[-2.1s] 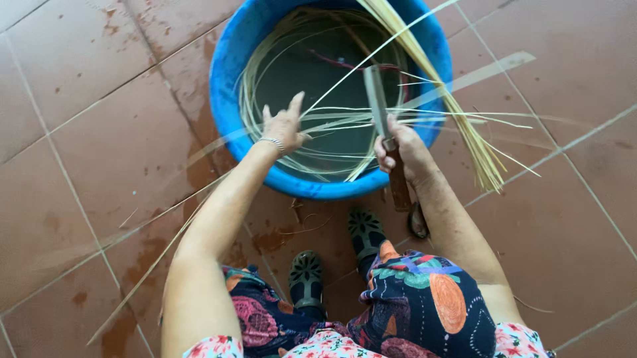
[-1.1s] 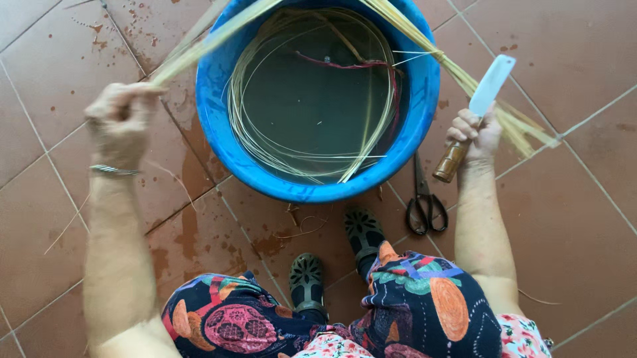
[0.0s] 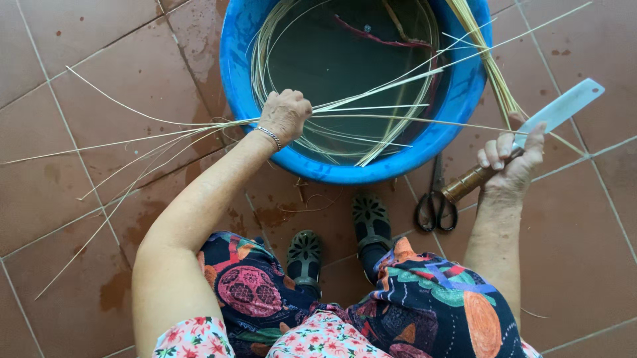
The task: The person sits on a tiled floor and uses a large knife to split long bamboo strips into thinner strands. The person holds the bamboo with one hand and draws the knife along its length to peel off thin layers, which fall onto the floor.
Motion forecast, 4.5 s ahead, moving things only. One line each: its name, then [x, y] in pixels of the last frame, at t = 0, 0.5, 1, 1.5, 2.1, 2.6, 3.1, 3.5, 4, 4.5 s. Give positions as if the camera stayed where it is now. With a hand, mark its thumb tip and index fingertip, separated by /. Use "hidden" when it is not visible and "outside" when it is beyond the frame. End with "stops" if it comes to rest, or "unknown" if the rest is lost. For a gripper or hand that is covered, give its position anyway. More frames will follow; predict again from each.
large knife with wooden handle: [520, 142] [519, 140] [515, 142] [511, 146] [461, 150] [462, 148] [459, 151] [469, 150] [468, 143] [459, 146]
loose bunch of thin bamboo strips: [279, 117] [282, 119] [283, 118] [290, 118] [284, 121] [279, 123] [286, 123] [254, 124] [245, 120] [249, 115]
left hand: [303, 116]/[306, 114] [304, 117]/[306, 116] [309, 113]/[315, 110] [326, 106]/[324, 105] [320, 93]/[319, 71] [313, 128]/[313, 128] [306, 121]/[316, 119] [219, 105]/[226, 104] [232, 96]/[239, 91] [305, 112]/[305, 112]
right hand: [550, 127]/[512, 120] [512, 127]/[512, 114] [519, 131]/[513, 114] [511, 138]/[503, 118] [485, 141]/[452, 116] [489, 138]/[458, 115] [484, 137]/[450, 119] [497, 136]/[464, 117] [495, 131]/[463, 113] [485, 133]/[452, 116]

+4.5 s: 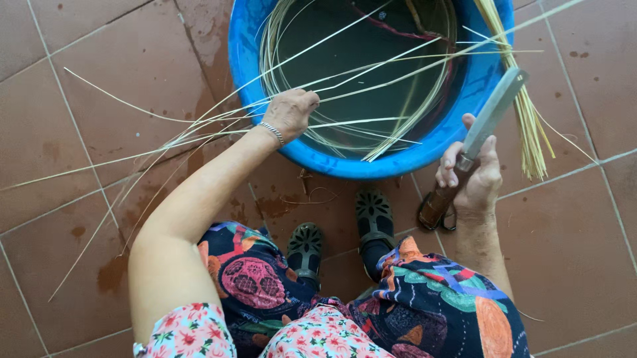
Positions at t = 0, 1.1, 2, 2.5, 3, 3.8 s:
large knife with wooden handle: [471, 148] [573, 160] [539, 112] [399, 162] [453, 156] [406, 176]
single long bamboo strip: [309, 101] [272, 165] [264, 134] [311, 156] [256, 156] [198, 164]
loose bunch of thin bamboo strips: [261, 104] [254, 126] stops
left hand: [315, 105]/[315, 105] [269, 174]/[265, 168] [119, 154]/[102, 108] [344, 154]/[348, 148] [319, 150]/[324, 133] [359, 156]/[355, 156]
right hand: [499, 136]/[466, 117] [480, 117]/[438, 111] [566, 108]/[500, 105] [426, 149]/[384, 135] [481, 151]/[428, 129] [428, 163]/[377, 145]

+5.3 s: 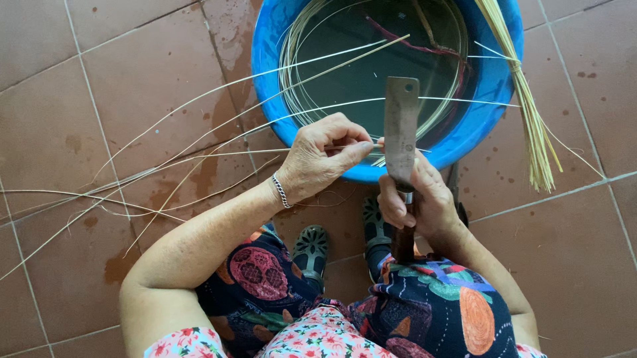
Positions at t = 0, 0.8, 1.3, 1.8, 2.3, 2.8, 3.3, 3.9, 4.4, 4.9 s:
large knife with wooden handle: [402, 169] [400, 169] [398, 168] [395, 169] [394, 168] [388, 167] [396, 165] [393, 166] [391, 164] [388, 161]
single long bamboo strip: [214, 154] [211, 170] [209, 172] [204, 167] [204, 175] [205, 173] [203, 161] [201, 160] [202, 163] [202, 173]
right hand: [420, 161]/[381, 139] [419, 154]/[376, 145] [418, 159]/[376, 146] [415, 155]/[371, 147] [412, 158]/[374, 152] [407, 159]/[373, 157] [417, 153]/[370, 145] [414, 150]/[372, 153] [409, 153]/[372, 152] [408, 150]/[375, 151]

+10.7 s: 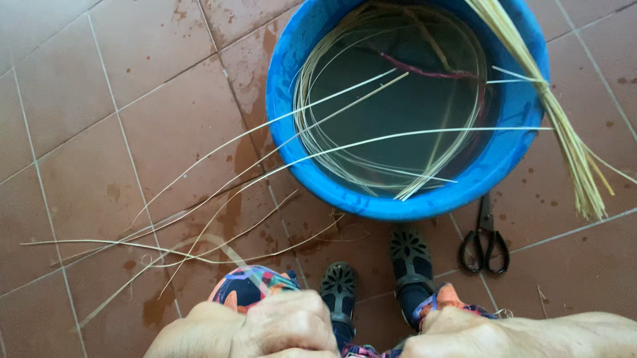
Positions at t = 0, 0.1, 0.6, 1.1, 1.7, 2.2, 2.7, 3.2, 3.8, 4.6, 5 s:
large knife with wooden handle: hidden hidden [418, 335] [455, 194] [447, 128] [460, 95] [506, 117] [358, 178] [380, 157] [398, 145] [413, 138]
single long bamboo strip: [244, 266] [235, 287] [309, 290] [325, 245] [324, 201] [318, 175] [305, 160] [326, 164] [333, 159] [330, 158] [314, 156]
left hand: outside outside [337, 324]/[308, 291] [326, 248]/[315, 240] [317, 203]/[316, 198] [309, 180]/[307, 178] [303, 165]/[302, 164] [321, 169]/[312, 163] [326, 164]/[326, 160] [325, 162]/[326, 159] [311, 157]/[314, 152]
right hand: outside [464, 356]/outside [476, 318]/[401, 306] [488, 195]/[430, 190] [470, 109]/[430, 110] [483, 73]/[447, 81] [532, 108]/[455, 86] [371, 168]/[343, 164] [391, 127]/[357, 137] [401, 116]/[377, 123] [430, 115]/[385, 114]

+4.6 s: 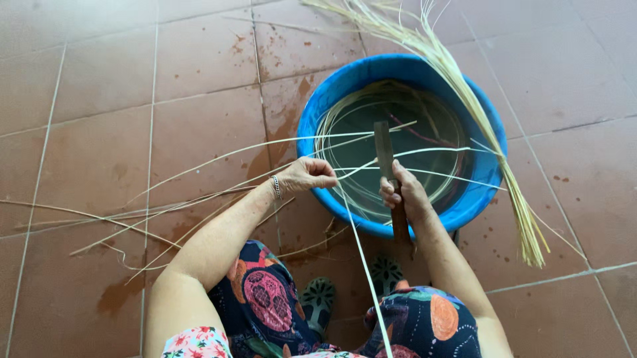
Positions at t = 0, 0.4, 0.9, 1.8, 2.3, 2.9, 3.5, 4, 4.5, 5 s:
large knife with wooden handle: [390, 181] [405, 171] [387, 191] [330, 275] [367, 196] [365, 172] [375, 167] [415, 159] [441, 162] [453, 164]
single long bamboo strip: [337, 180] [330, 171] [362, 181] [298, 279] [314, 242] [314, 215] [311, 198] [312, 178] [313, 173] [315, 168]
left hand: [333, 182]/[333, 182] [325, 174]/[327, 172] [355, 187]/[358, 183] [291, 277]/[293, 263] [310, 247]/[304, 236] [306, 219]/[303, 214] [301, 206]/[303, 203] [301, 188]/[305, 185] [303, 181]/[306, 180] [308, 173]/[310, 173]
right hand: [397, 160]/[378, 163] [419, 157]/[389, 151] [401, 182]/[370, 177] [373, 273]/[332, 296] [388, 186]/[342, 192] [375, 148]/[341, 149] [384, 140]/[357, 142] [425, 135]/[401, 136] [453, 139]/[432, 137] [466, 142]/[447, 142]

